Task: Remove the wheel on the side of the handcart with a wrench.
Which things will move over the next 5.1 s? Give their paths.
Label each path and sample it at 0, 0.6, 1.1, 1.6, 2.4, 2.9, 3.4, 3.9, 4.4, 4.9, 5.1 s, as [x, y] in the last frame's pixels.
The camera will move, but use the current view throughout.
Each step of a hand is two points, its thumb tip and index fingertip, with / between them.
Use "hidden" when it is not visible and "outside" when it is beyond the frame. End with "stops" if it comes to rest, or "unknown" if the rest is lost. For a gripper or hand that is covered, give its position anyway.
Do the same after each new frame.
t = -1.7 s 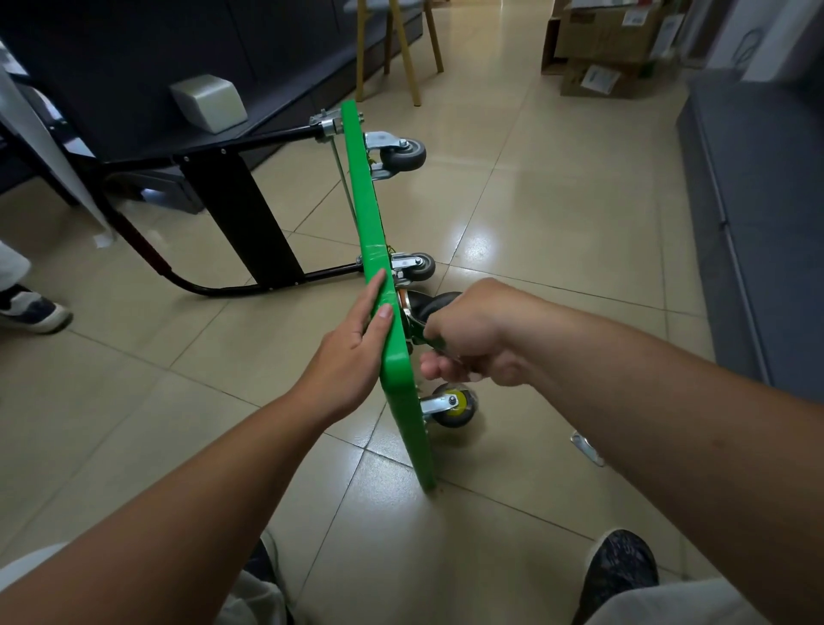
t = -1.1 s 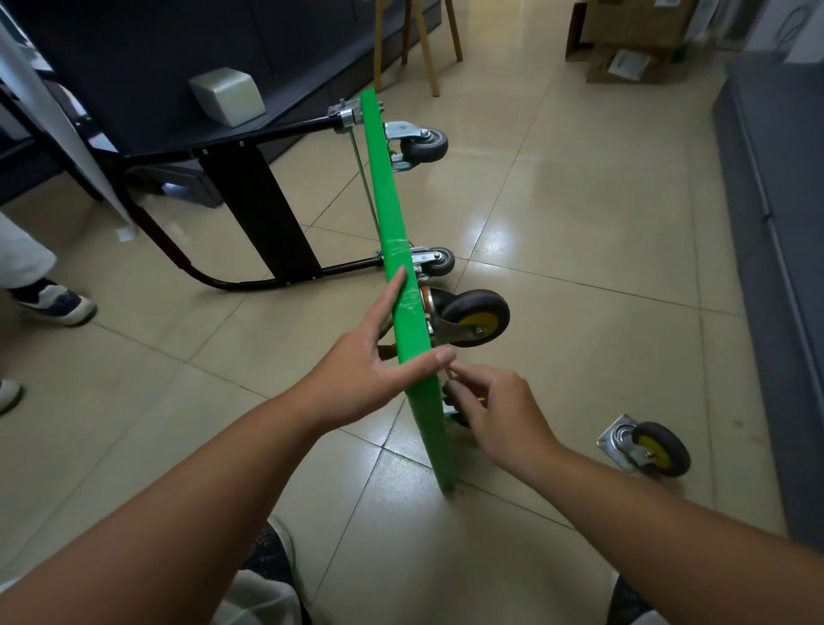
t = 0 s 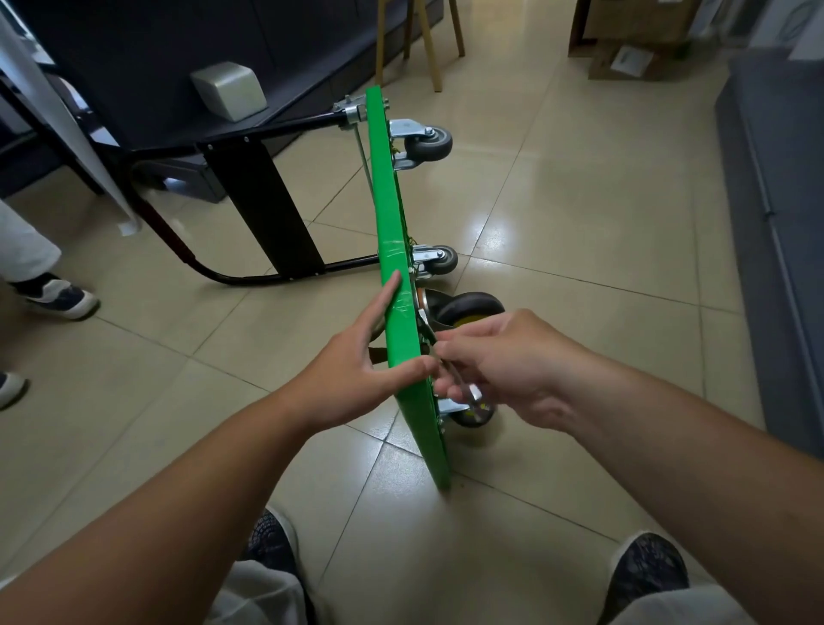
silver open-end wrench: [451, 365] [472, 400] [470, 353] [452, 392] [493, 392] [480, 352] [459, 391] [454, 369] [473, 366] [453, 360] [455, 371]
left hand: [432, 363]/[401, 262] [440, 363]/[405, 260] [440, 345]/[406, 259] [415, 327]/[401, 259] [409, 321]/[400, 259] [410, 323]/[400, 263] [407, 323]/[396, 264] [407, 327]/[400, 264] stops
right hand: [440, 354]/[433, 348] [471, 404]/[455, 379] [453, 346]/[453, 356] [441, 380]/[433, 359] [485, 385]/[484, 394] [462, 341]/[459, 347] [444, 373]/[440, 366] [465, 392]/[454, 360] [474, 362]/[467, 372] [444, 346]/[439, 349] [446, 360]/[441, 365]

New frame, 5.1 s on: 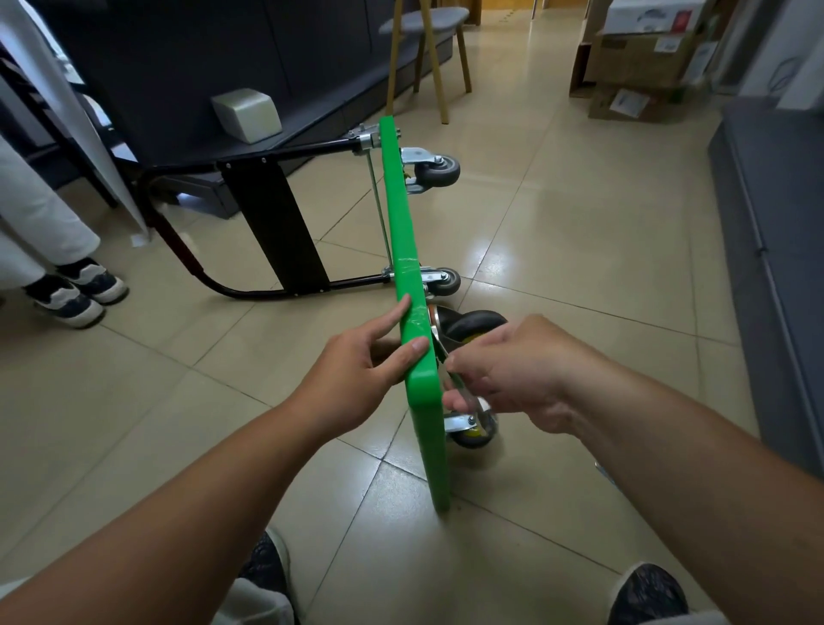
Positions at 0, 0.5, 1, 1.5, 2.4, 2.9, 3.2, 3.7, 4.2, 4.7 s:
silver open-end wrench: [461, 384] [471, 381] [475, 352] [450, 408] [470, 354] [449, 412] [452, 406] [476, 388] [462, 385] [480, 451]
left hand: [421, 342]/[404, 286] [423, 335]/[410, 282] [425, 335]/[417, 283] [424, 338]/[417, 286] [422, 334]/[413, 284] [423, 338]/[416, 284] [438, 344]/[417, 282] [460, 382]/[414, 281] [451, 385]/[411, 282] [453, 385]/[414, 281]
right hand: [453, 373]/[447, 378] [456, 365]/[453, 371] [450, 340]/[452, 344] [444, 399]/[435, 374] [469, 338]/[456, 347] [447, 411]/[424, 375] [455, 421]/[434, 367] [470, 381]/[451, 374] [453, 380]/[445, 370] [475, 454]/[450, 423]

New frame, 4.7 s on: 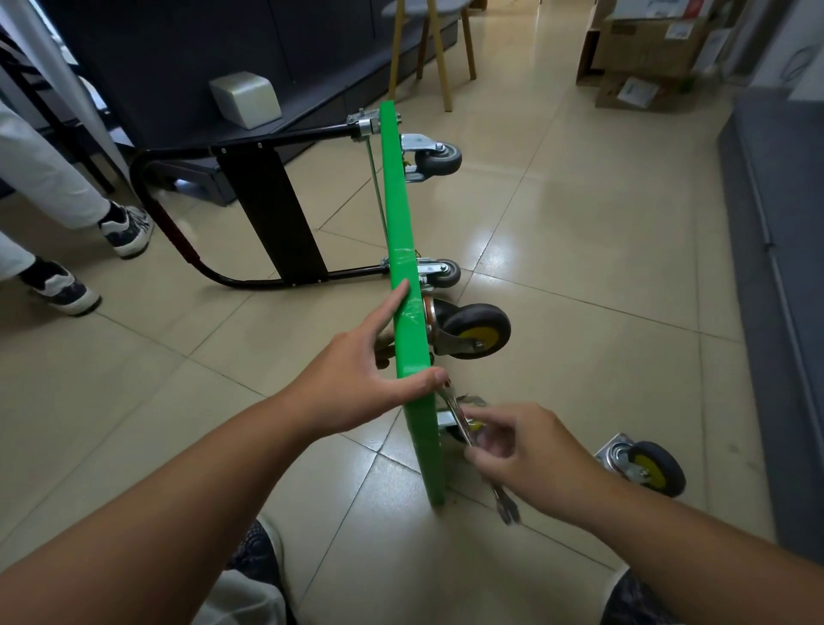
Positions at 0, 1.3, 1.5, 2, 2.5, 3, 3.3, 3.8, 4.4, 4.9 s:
silver open-end wrench: [476, 448] [482, 336] [473, 333] [458, 407] [453, 411] [454, 397] [454, 367] [445, 347] [434, 406] [448, 415]
left hand: [449, 381]/[411, 272] [449, 388]/[412, 272] [449, 388]/[413, 271] [446, 392]/[414, 272] [446, 386]/[412, 276] [441, 389]/[407, 274] [438, 385]/[405, 272] [438, 387]/[404, 273] [428, 386]/[401, 275] [415, 386]/[392, 274]
right hand: [471, 452]/[446, 419] [459, 328]/[456, 330] [450, 323]/[450, 330] [446, 389]/[440, 360] [451, 414]/[439, 385] [445, 385]/[445, 366] [439, 354]/[437, 361] [429, 331]/[425, 341] [430, 398]/[430, 358] [446, 418]/[441, 366]

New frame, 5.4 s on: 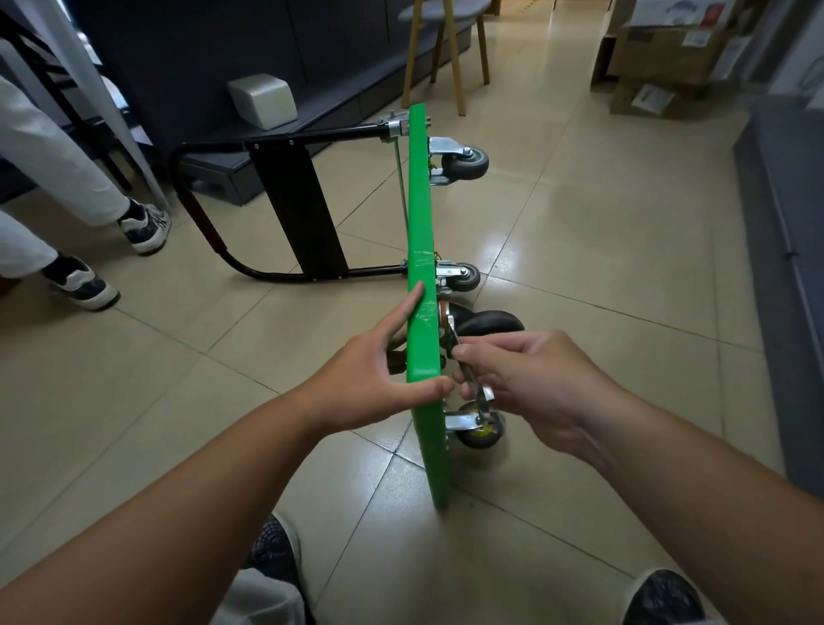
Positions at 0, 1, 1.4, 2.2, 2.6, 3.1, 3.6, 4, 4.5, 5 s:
silver open-end wrench: [469, 372] [453, 413] [485, 396] [498, 366] [473, 389] [454, 402] [522, 456] [503, 490] stops
green handcart with black handle: [422, 267] [426, 266] [431, 265] [433, 266] [430, 265] [425, 264] [459, 265] [446, 265] [445, 264] [438, 256]
left hand: [455, 387]/[425, 276] [421, 316]/[427, 276] [463, 369]/[434, 275] [465, 397]/[432, 278] [461, 392]/[429, 276] [445, 387]/[419, 283] [442, 397]/[434, 293] [451, 404]/[435, 295] [446, 406]/[435, 297] [455, 400]/[432, 287]
right hand: [453, 355]/[450, 353] [447, 400]/[449, 361] [481, 394]/[473, 362] [480, 351]/[471, 369] [464, 379]/[448, 370] [448, 399]/[446, 362] [523, 490]/[519, 468] [507, 516]/[511, 511] [505, 509]/[503, 502] [494, 405]/[514, 421]

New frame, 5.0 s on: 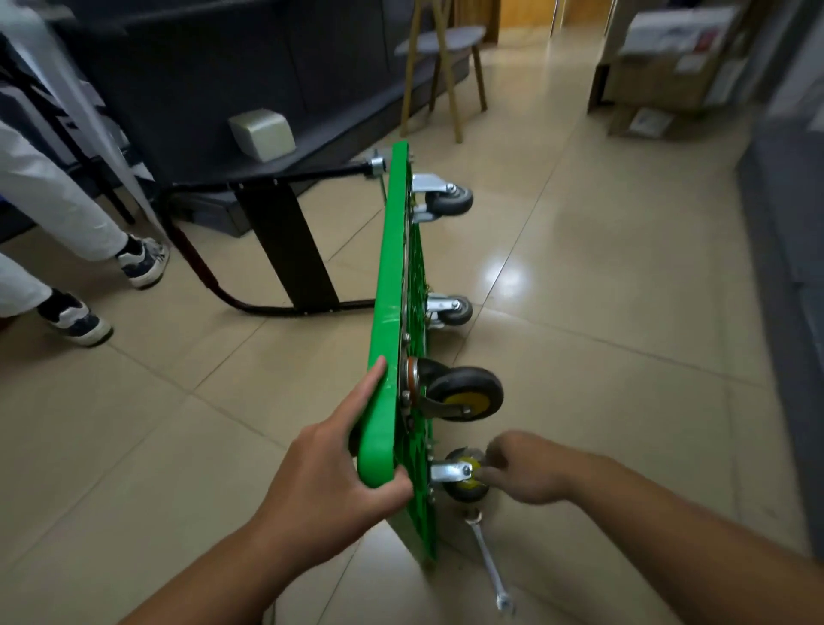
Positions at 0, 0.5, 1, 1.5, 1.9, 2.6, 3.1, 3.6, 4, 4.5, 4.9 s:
small metal nut: [406, 397] [399, 414] [389, 421] [391, 416] [394, 409] [397, 410] [394, 411] stops
green handcart with black handle: [393, 320] [379, 338] [372, 334] stops
left hand: [410, 483]/[386, 353] [393, 526]/[381, 383] [374, 506]/[367, 371] [375, 502]/[368, 368] [382, 501]/[373, 367] [390, 502]/[382, 369] [382, 500]/[376, 368] stops
right hand: [470, 468]/[493, 487] [393, 413]/[399, 421] [387, 437]/[381, 422] [388, 417]/[392, 419] [393, 408]/[395, 411] [396, 414]/[401, 410] [395, 410]/[397, 412] [388, 418]/[391, 411] [387, 415]/[394, 413] [392, 412]/[398, 414] [387, 426]/[393, 411]

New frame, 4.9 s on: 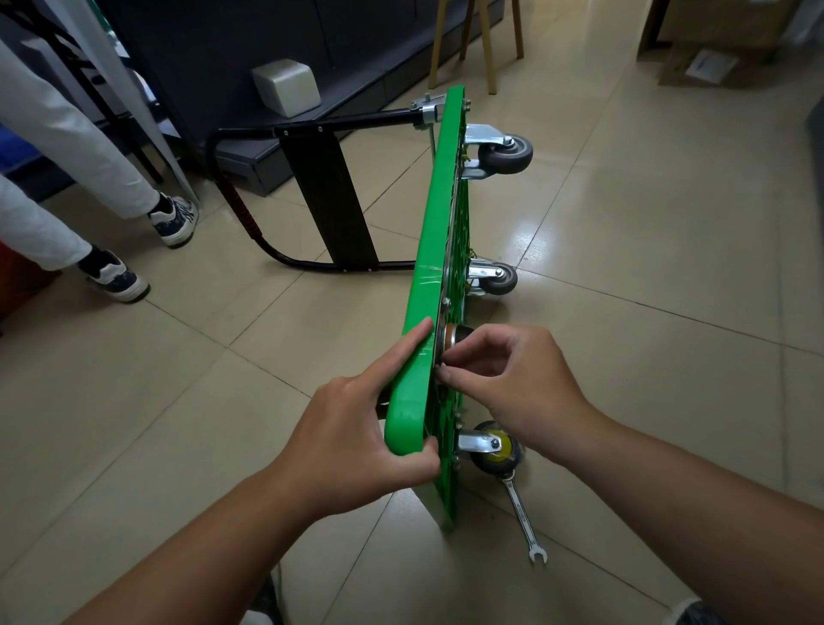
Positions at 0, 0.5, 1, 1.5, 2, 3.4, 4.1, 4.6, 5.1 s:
small metal nut: [440, 367] [444, 368] [442, 361] [440, 368] [444, 365] [511, 415] [560, 497] stops
green handcart with black handle: [433, 277] [434, 277] [433, 278] [433, 277] [435, 278] [436, 279] [452, 289] stops
right hand: [439, 376]/[446, 361] [441, 383]/[445, 361] [441, 364]/[440, 357] [440, 369]/[442, 368] [440, 383]/[446, 362] [508, 428]/[511, 413] [556, 505]/[553, 500] [563, 522]/[568, 506] [530, 535]/[541, 532]

